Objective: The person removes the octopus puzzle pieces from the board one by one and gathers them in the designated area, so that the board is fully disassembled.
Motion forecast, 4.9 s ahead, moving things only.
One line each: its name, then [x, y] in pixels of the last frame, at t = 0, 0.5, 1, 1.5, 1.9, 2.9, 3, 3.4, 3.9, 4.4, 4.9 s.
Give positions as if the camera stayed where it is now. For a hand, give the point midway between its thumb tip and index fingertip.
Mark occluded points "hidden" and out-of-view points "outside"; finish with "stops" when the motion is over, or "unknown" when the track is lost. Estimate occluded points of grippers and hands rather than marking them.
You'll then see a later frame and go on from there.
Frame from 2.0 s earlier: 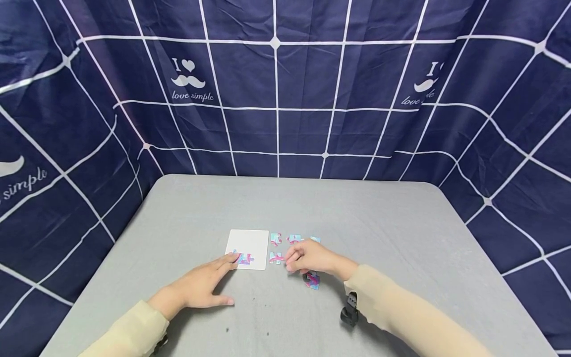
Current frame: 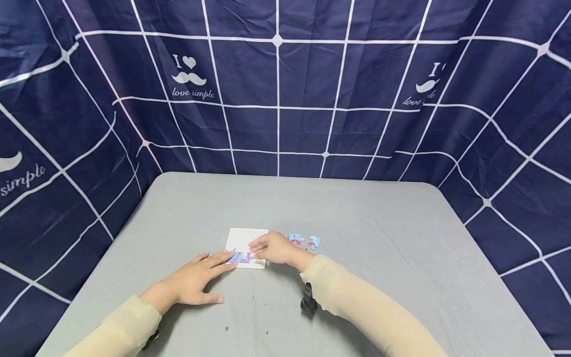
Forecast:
purple and blue puzzle edge piece: [245, 258] [245, 257] [245, 257] [244, 257] [246, 256] [265, 261] [268, 261] [277, 265] [287, 273] [291, 275] [291, 275]
right hand: [259, 254] [257, 254] [256, 254] [255, 257] [258, 255] [277, 260] [280, 262] [289, 266] [300, 272] [305, 275] [306, 275]

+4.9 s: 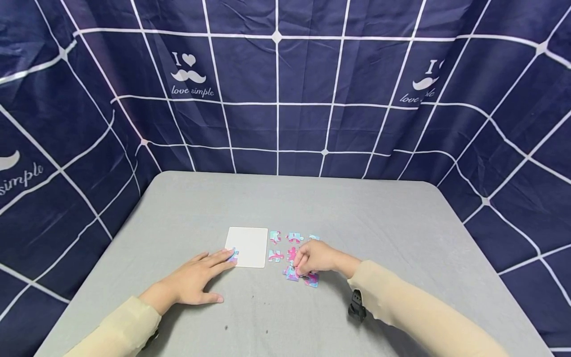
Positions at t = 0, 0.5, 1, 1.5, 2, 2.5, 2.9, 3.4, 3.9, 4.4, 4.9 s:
right hand: [306, 273] [306, 272] [302, 266] [293, 262] [285, 264] [275, 262] [263, 255] [252, 250] [245, 252] stops

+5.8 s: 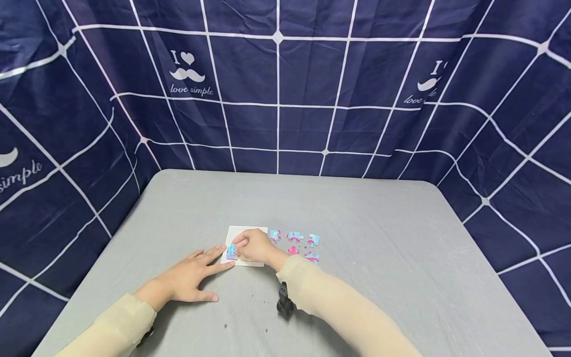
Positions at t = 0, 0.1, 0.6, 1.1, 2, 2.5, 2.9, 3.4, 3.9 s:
light blue puzzle corner piece: [232, 252] [233, 251] [242, 247] [250, 254] [268, 262] [272, 269] stops
right hand: [242, 250] [243, 249] [253, 246] [261, 252] [279, 259] [284, 268] [284, 268] [285, 268] [286, 256]

